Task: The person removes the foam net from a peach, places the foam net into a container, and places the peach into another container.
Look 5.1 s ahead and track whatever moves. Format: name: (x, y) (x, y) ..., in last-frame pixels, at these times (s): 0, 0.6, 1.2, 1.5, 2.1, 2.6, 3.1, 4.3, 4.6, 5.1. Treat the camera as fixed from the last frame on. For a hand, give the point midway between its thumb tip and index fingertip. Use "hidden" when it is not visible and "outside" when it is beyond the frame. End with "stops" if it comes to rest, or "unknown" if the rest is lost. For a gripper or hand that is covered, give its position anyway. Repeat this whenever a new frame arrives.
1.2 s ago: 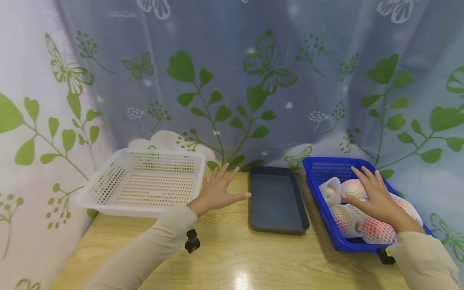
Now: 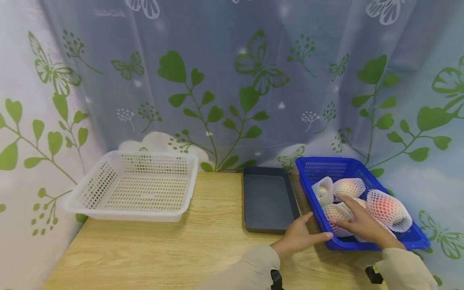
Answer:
yellow-red peach: (335, 217) (333, 215) (333, 216) (333, 216) (336, 209) (341, 203) (337, 200) (283, 208) (271, 209) (245, 210)
white foam net: (336, 218) (333, 215) (333, 216) (333, 216) (334, 208) (339, 202) (335, 199) (280, 208) (269, 209) (243, 210)
left hand: (317, 219) (323, 222) (324, 226) (324, 227) (324, 225) (323, 224) (312, 210) (275, 200) (263, 200) (239, 201)
right hand: (328, 204) (323, 212) (321, 214) (323, 213) (328, 203) (333, 195) (328, 191) (278, 201) (266, 202) (244, 202)

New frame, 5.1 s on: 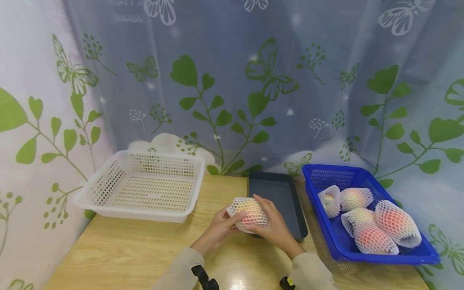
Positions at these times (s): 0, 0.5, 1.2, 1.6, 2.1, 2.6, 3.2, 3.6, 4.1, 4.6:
yellow-red peach: (250, 214) (231, 220) (221, 223) (224, 218) (226, 215) stops
white foam net: (248, 214) (229, 220) (221, 223) (222, 218) (224, 215) stops
left hand: (244, 205) (226, 211) (215, 219) (215, 215) (217, 212) (219, 211) (218, 212) (216, 211) (213, 208) (207, 201)
right hand: (249, 206) (234, 210) (228, 212) (230, 207) (229, 206) (231, 207) (230, 208) (235, 205) (251, 198) (264, 198)

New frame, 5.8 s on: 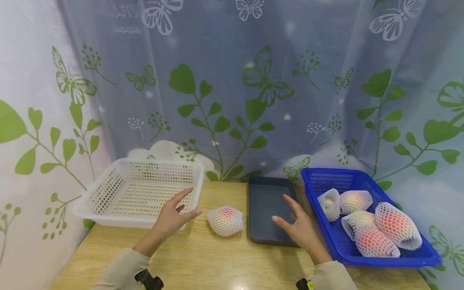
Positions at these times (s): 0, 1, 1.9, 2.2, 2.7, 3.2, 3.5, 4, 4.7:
yellow-red peach: (227, 221) (227, 221) (225, 220) (225, 220) (225, 221) (232, 220) (236, 217) (246, 212) (246, 216)
white foam net: (225, 221) (225, 221) (225, 220) (225, 220) (224, 221) (232, 220) (235, 217) (245, 212) (244, 216)
left hand: (199, 196) (223, 209) (220, 212) (220, 213) (221, 213) (227, 212) (229, 210) (223, 204) (228, 210)
right hand: (276, 202) (250, 203) (228, 214) (228, 214) (228, 214) (233, 214) (236, 212) (246, 207) (247, 210)

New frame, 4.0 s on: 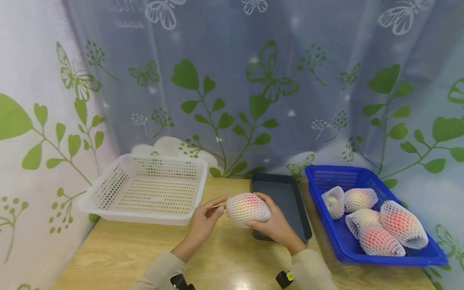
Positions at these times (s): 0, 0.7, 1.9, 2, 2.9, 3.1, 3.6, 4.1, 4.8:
yellow-red peach: (249, 209) (249, 213) (234, 213) (234, 213) (210, 201) (199, 196) (179, 192) (180, 198) (181, 201)
white foam net: (248, 209) (248, 213) (243, 214) (243, 214) (270, 205) (272, 206) (274, 215) (271, 217) (271, 218)
left hand: (226, 200) (231, 207) (233, 210) (232, 209) (212, 197) (201, 192) (182, 187) (184, 193) (185, 196)
right hand: (249, 204) (250, 207) (253, 203) (254, 203) (281, 198) (283, 200) (282, 206) (280, 209) (280, 211)

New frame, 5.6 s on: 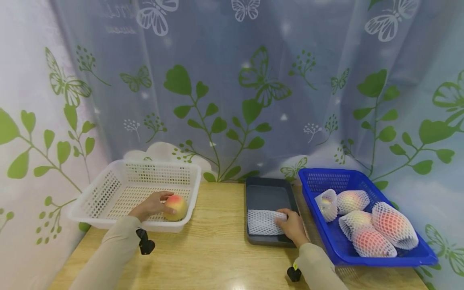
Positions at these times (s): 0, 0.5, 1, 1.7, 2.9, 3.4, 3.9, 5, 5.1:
left hand: (179, 200) (180, 193) (193, 184) (233, 186) (306, 217) (321, 232) (327, 239) stops
right hand: (275, 211) (277, 205) (284, 193) (304, 194) (360, 218) (375, 220) (389, 216) (375, 214) (375, 214)

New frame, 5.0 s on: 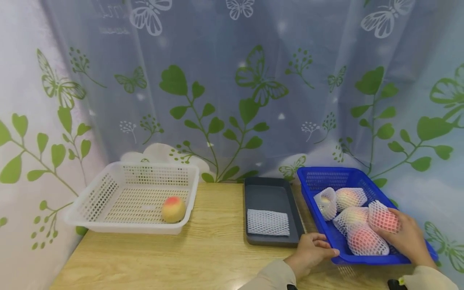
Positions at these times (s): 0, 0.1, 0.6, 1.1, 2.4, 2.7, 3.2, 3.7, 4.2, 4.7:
red peach in foam net: (385, 220) (385, 220) (386, 219) (388, 216) (323, 205) (304, 207) (282, 210) (268, 210) (249, 212) (228, 221)
left hand: (329, 240) (328, 240) (328, 240) (328, 240) (291, 203) (281, 197) (277, 203) (263, 203) (244, 204) (224, 214)
right hand: (375, 212) (374, 212) (377, 212) (381, 209) (319, 202) (300, 203) (280, 208) (270, 206) (254, 208) (234, 216)

